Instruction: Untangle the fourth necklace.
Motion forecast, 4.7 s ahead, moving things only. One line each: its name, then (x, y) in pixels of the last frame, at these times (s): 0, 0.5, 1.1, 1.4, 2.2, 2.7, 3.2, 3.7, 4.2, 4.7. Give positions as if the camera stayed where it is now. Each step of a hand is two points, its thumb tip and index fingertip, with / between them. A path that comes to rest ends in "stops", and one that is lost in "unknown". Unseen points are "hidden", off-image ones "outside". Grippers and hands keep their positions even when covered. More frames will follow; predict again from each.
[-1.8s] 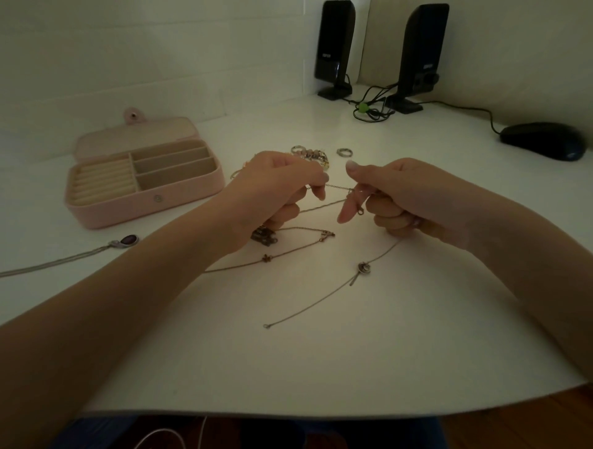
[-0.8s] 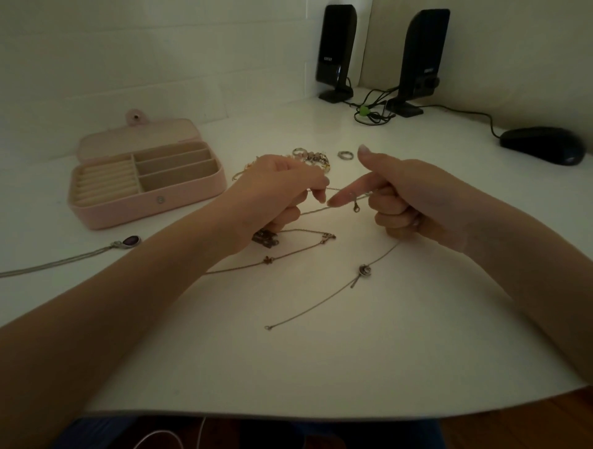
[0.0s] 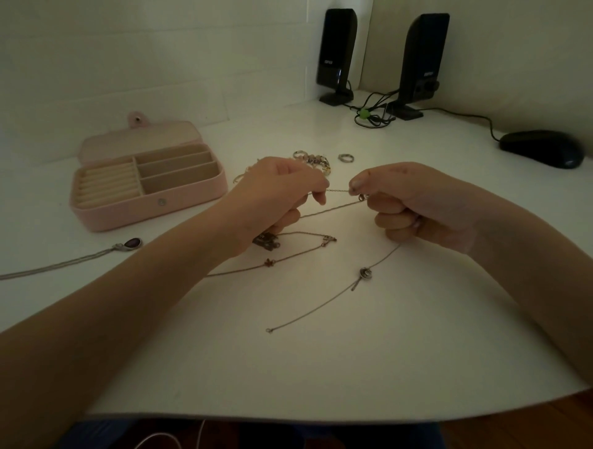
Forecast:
left hand: (323, 184)/(320, 204) (340, 196)/(334, 218) (335, 197)/(330, 212) (327, 202)/(319, 218) (320, 184)/(312, 201) (321, 182)/(315, 201) (322, 182)/(314, 201) (324, 187)/(317, 204) (336, 202)/(358, 206) (318, 198)/(333, 207)
right hand: (349, 191)/(371, 200) (347, 182)/(350, 193) (350, 172)/(353, 183) (343, 175)/(339, 198) (351, 171)/(354, 206) (349, 178)/(329, 205) (352, 168)/(334, 212) (351, 173)/(348, 185) (351, 173)/(340, 178) (336, 189)/(330, 204)

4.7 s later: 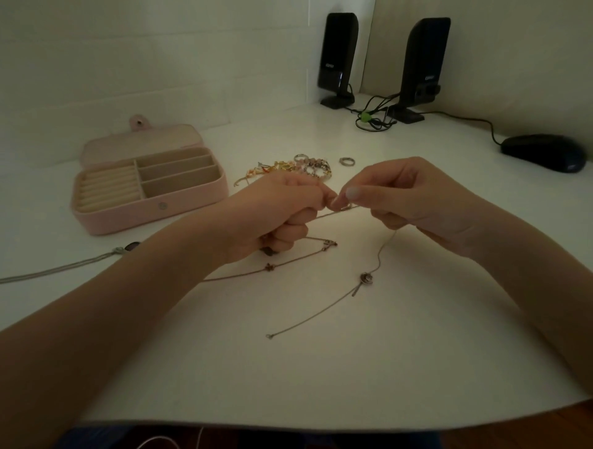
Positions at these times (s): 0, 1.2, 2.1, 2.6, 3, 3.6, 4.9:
thin silver necklace with round pendant: (351, 206) (358, 206) (370, 199) (361, 199) (346, 203) (346, 206) (346, 223)
left hand: (319, 202)/(333, 212) (317, 204)/(337, 219) (335, 194)/(329, 218) (340, 184)/(348, 195) (339, 191)/(337, 202) (339, 196)/(337, 206) (345, 207)/(335, 218)
right hand: (336, 194)/(331, 209) (346, 191)/(351, 211) (360, 182)/(348, 198) (344, 180)/(330, 176) (345, 195)/(344, 189) (344, 195)/(344, 202) (346, 211)/(343, 211)

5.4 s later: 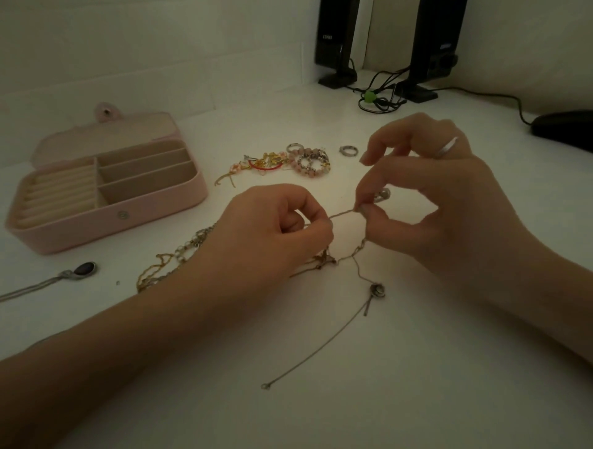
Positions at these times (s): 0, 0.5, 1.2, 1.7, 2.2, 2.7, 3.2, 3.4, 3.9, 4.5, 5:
left hand: (330, 222)/(327, 238) (337, 195)/(333, 213) (340, 197)/(337, 215) (335, 196)/(325, 214) (337, 199)/(326, 215) (336, 194)/(334, 211) (337, 201)/(329, 203) (349, 231)/(330, 216) (354, 223)/(340, 227) (342, 228)/(332, 232) (342, 230)/(333, 228)
right hand: (358, 211)/(355, 207) (331, 228)/(325, 220) (330, 229)/(328, 228) (338, 226)/(332, 227) (342, 215)/(339, 222) (333, 224)/(318, 221) (335, 218)/(326, 220) (340, 220)/(331, 217) (338, 212)/(334, 216) (341, 222)/(331, 220) (342, 221)/(330, 222)

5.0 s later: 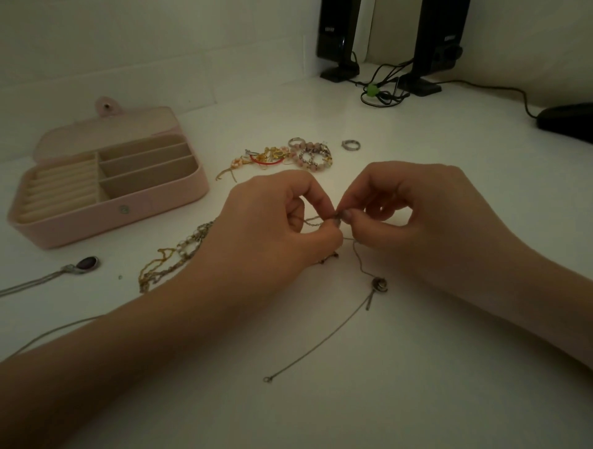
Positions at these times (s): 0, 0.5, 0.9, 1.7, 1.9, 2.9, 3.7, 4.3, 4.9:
left hand: (344, 224)/(335, 222) (342, 224)/(334, 225) (344, 227)/(339, 235) (346, 206)/(344, 216) (337, 215)/(332, 226) (345, 201)/(338, 222) (346, 209)/(338, 224) (345, 221)/(338, 230) (358, 224)/(336, 244)
right hand: (344, 215)/(332, 216) (352, 214)/(344, 212) (354, 211)/(348, 210) (350, 206)/(343, 204) (349, 211)/(343, 212) (341, 207)/(333, 208) (350, 216)/(345, 216) stops

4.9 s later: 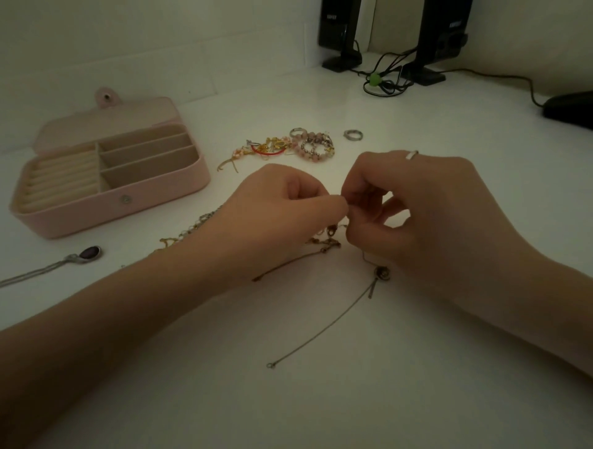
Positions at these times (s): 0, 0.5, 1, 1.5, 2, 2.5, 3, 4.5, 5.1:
left hand: (360, 213)/(338, 233) (316, 206)/(328, 234) (349, 184)/(347, 179) (348, 206)/(342, 212) (349, 220)/(346, 212) (344, 204)/(356, 216) (345, 191)/(345, 208) (369, 198)/(356, 195) (348, 196)/(337, 205)
right hand: (352, 210)/(345, 208) (358, 198)/(353, 196) (357, 185)/(352, 191) (346, 194)/(345, 202) (367, 187)/(358, 181) (374, 175)/(358, 165) (351, 197)/(347, 191) (359, 187)/(355, 187) (345, 177)/(338, 170)

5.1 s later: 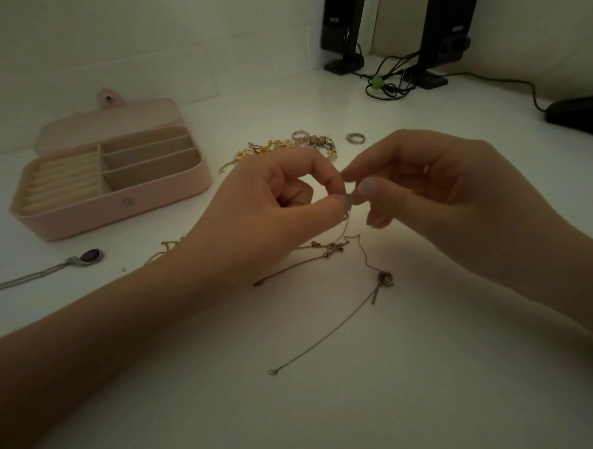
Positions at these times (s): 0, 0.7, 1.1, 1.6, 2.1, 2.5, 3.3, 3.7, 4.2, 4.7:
left hand: (352, 201)/(341, 210) (352, 206)/(346, 217) (346, 208)/(344, 218) (354, 212)/(351, 224) (357, 198)/(344, 212) (355, 193)/(338, 192) (357, 193)/(354, 187) (341, 205)/(351, 203) (349, 205)/(353, 207) (339, 195)/(344, 202)
right hand: (349, 182)/(342, 175) (353, 215)/(360, 204) (346, 212)/(355, 210) (357, 208)/(343, 203) (357, 202)/(349, 195) (353, 208)/(364, 202) (353, 204)/(356, 203) (355, 212)/(354, 209) (350, 209)/(355, 207) (349, 206)/(348, 198)

